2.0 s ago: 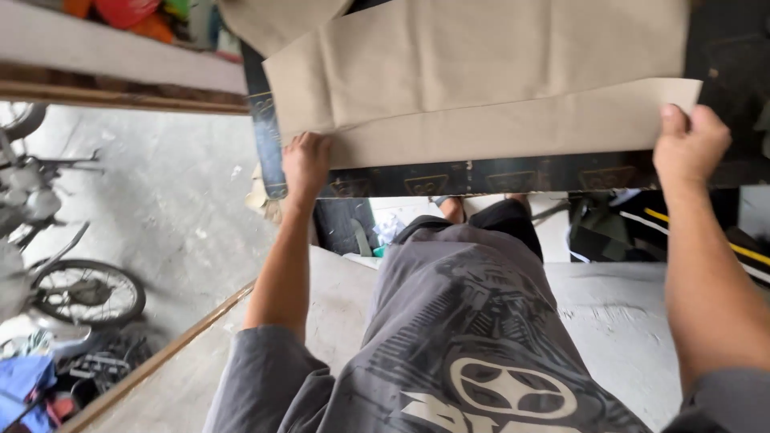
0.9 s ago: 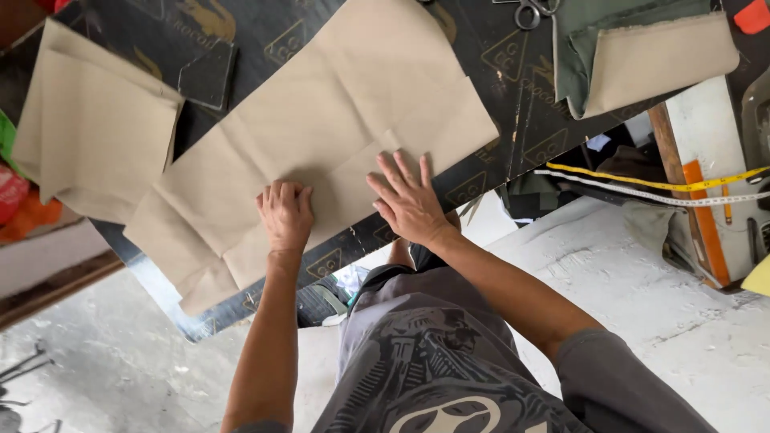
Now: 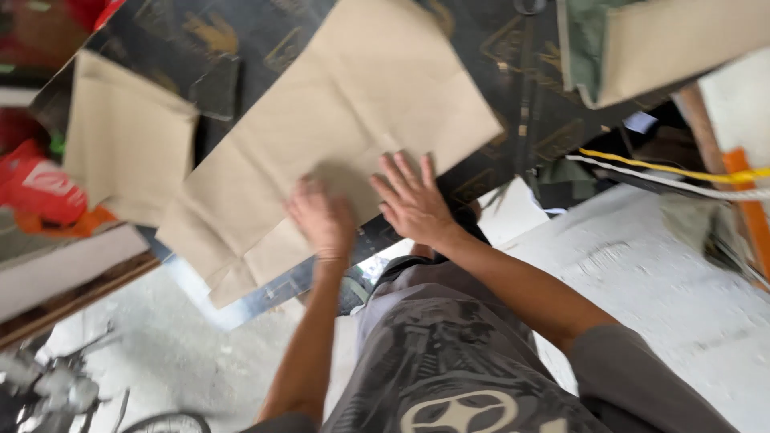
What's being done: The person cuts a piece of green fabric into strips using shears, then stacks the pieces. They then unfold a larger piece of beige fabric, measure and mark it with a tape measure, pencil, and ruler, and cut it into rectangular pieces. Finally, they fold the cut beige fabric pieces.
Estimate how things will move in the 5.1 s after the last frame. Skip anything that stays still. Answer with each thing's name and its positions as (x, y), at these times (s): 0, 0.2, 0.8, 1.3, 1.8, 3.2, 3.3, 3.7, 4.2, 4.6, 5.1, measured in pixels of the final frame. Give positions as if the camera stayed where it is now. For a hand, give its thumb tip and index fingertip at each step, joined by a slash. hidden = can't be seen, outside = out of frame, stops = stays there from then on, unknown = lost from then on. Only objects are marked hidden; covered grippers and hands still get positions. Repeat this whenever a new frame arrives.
large beige fabric panel: (331, 150) (340, 144) (329, 147) (326, 144) (311, 167) (317, 153) (314, 145) (311, 145) (319, 140) stops
yellow and white tape measure: (680, 178) (680, 178) (680, 178) (680, 178) (680, 178) (680, 178) (680, 178) (680, 178) (680, 178) outside (563, 226)
left hand: (342, 195)/(331, 183) (383, 204)/(368, 177) (272, 246)/(258, 243) (263, 235)/(257, 239) (329, 217)/(310, 196) (261, 276)/(228, 252) (256, 276)/(226, 251) (232, 282)/(201, 260) (334, 289)/(324, 274) (590, 213)/(592, 174) (400, 256)/(404, 259)
right hand: (381, 206)/(369, 178) (386, 203)/(373, 173) (413, 137)/(405, 105) (402, 128)/(399, 107) (340, 220)/(320, 198) (419, 157)/(415, 121) (455, 130)/(455, 92) (431, 169)/(446, 128) outside (669, 192)/(660, 189) (725, 161)/(723, 161)

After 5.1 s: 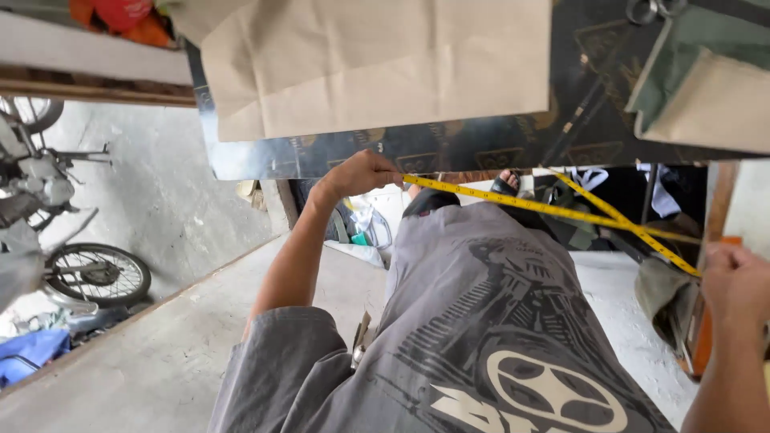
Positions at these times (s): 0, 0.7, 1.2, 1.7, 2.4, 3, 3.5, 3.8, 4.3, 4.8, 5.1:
yellow and white tape measure: (553, 210) (416, 176) (377, 171) (396, 137) (325, 128) (390, 120) (505, 97) (516, 87) (440, 97) (402, 100) (411, 102)
yellow pencil: (745, 297) (745, 297) (745, 297) (550, 230) (303, 144) (398, 153) (562, 174) (546, 93) (509, 84) (500, 85) (379, 102)
left hand: (401, 179)/(402, 185) (280, 134)/(281, 143) (355, 143)/(366, 150) (389, 137)/(377, 116) (292, 112)/(295, 117) (383, 89)/(389, 94) (526, 74)/(518, 78) (524, 76)/(517, 81) (322, 106)/(320, 113) (264, 118)/(257, 121) (262, 116)/(256, 120)
right hand: (717, 245)/(715, 245) (590, 221)/(594, 219) (735, 256)/(735, 256) unknown

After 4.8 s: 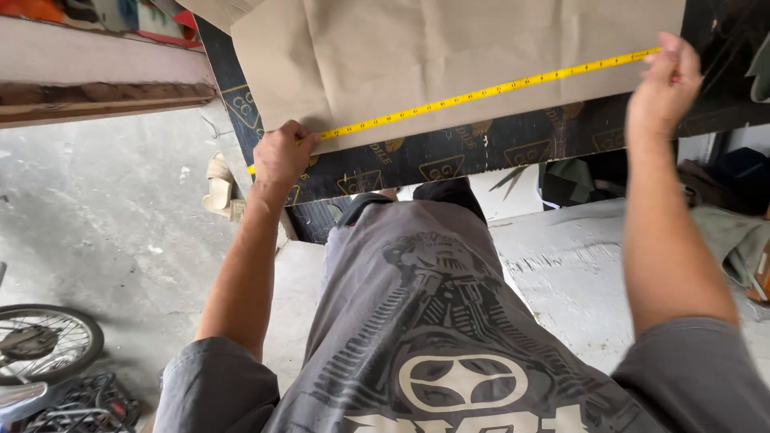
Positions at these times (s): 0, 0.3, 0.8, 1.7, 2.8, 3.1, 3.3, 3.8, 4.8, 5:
yellow and white tape measure: (481, 94) (475, 96) (477, 95) (478, 93) (467, 96) (469, 95) (472, 94) (474, 68) (392, 137) (399, 142)
yellow pencil: (674, 79) (514, 112) (505, 112) (503, 113) (431, 128) (417, 131) (411, 130) hidden hidden hidden
left hand: (316, 137)/(304, 141) (315, 135)/(305, 140) (314, 135)/(303, 142) (315, 136)/(301, 140) (315, 134)/(301, 139) (315, 134)/(302, 139) (321, 116)/(308, 124) (391, 90)/(379, 88) (360, 163)/(362, 157) (393, 138)/(388, 117)
right hand: (661, 50)/(649, 42) (498, 100)/(494, 92) (494, 102)/(488, 95) (488, 105)/(484, 93) (424, 122)/(420, 113) (412, 126)/(408, 117) (404, 123)/(399, 115) (410, 150)/(416, 166) (400, 159)/(393, 161) (400, 165)/(393, 171)

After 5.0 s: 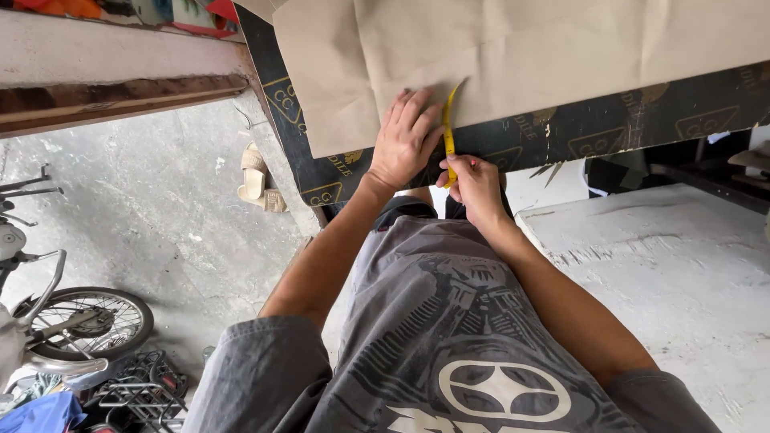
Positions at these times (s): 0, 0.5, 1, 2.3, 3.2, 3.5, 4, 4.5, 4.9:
yellow and white tape measure: (449, 132) (447, 123) (447, 126) (443, 125) (443, 135) (449, 123) (535, 127) (617, 94) (612, 89)
yellow pencil: hidden (471, 154) (501, 175) (484, 133) (446, 67) (478, 115) (521, 180) (696, 157) (639, 120)
left hand: (444, 128)/(440, 106) (454, 128)/(446, 98) (455, 135)/(448, 94) (444, 119)/(445, 92) (443, 121)/(443, 94) (450, 120)/(450, 94) (532, 113)/(536, 85) (610, 81)/(623, 58) (609, 78)/(615, 51)
right hand: (450, 157)/(441, 163) (450, 145)/(443, 159) (512, 139)/(483, 150) (470, 125)/(462, 115) (442, 61)/(438, 68) (473, 174)/(467, 174) (531, 183)/(530, 195) (702, 129)/(657, 143) (626, 115)/(626, 98)

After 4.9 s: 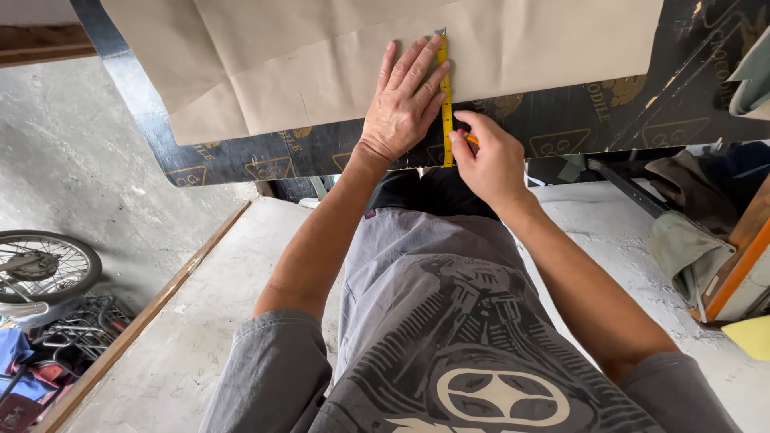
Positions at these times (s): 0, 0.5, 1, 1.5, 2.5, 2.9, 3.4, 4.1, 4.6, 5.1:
yellow and white tape measure: (446, 102) (450, 103) (456, 104) (463, 101) (551, 69) (560, 80) (558, 78) (560, 87) (562, 86) (573, 107)
yellow pencil: (470, 138) (471, 131) (505, 94) (465, 19) (623, 137) (712, 137) (663, 114) (768, 47) outside (766, 61)
left hand: (443, 90)/(448, 61) (448, 95)/(449, 63) (448, 94)/(448, 60) (447, 97)/(445, 63) (617, 89)/(626, 55) (652, 79)/(666, 41) (656, 61)/(670, 23) (656, 70)/(671, 25) (656, 68)/(672, 22) (677, 85)/(674, 82)
right hand: (459, 131)/(459, 113) (475, 128)/(461, 97) (506, 66)/(481, 81) (448, 17)/(441, 28) (600, 133)/(607, 128) (698, 122)/(681, 116) (634, 120)/(662, 95) outside/(724, 41) outside (746, 64)/(712, 74)

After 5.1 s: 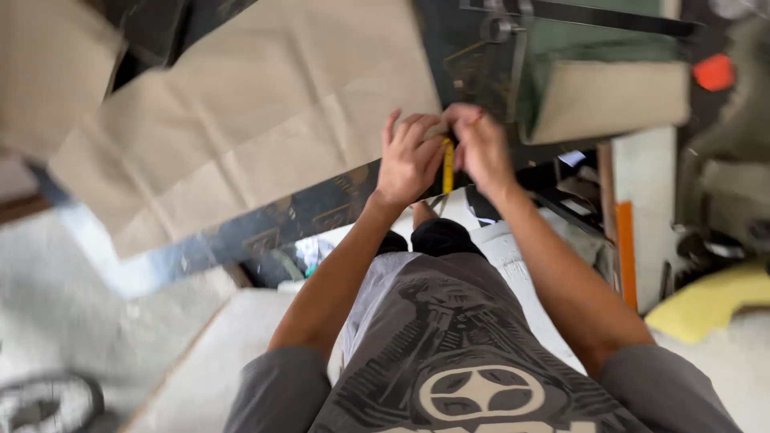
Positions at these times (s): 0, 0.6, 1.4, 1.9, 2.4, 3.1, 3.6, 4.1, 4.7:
yellow and white tape measure: (448, 162) (616, 181) (601, 197) (601, 197) hidden hidden hidden hidden hidden
yellow pencil: (475, 120) (712, 243) (653, 130) outside (529, 40) (373, 96) (393, 87) (392, 102) (393, 99)
black metal ruler: (590, 16) (590, 16) (590, 16) outside outside (305, 155) (310, 144) stops
left hand: (437, 145)/(435, 145) (374, 279)/(378, 254) (288, 246)/(290, 231) (307, 153)/(267, 147) (293, 171)/(259, 163) (351, 134)/(297, 147) (344, 121)/(288, 142) (343, 121)/(287, 144) (349, 120)/(288, 143)
right hand: (463, 125)/(451, 135) (717, 217)/(704, 228) (645, 129)/(650, 118) (628, 20)/(646, 17) outside (367, 103)/(374, 110) (389, 91)/(389, 95) (391, 108)/(390, 111) (391, 105)/(391, 107)

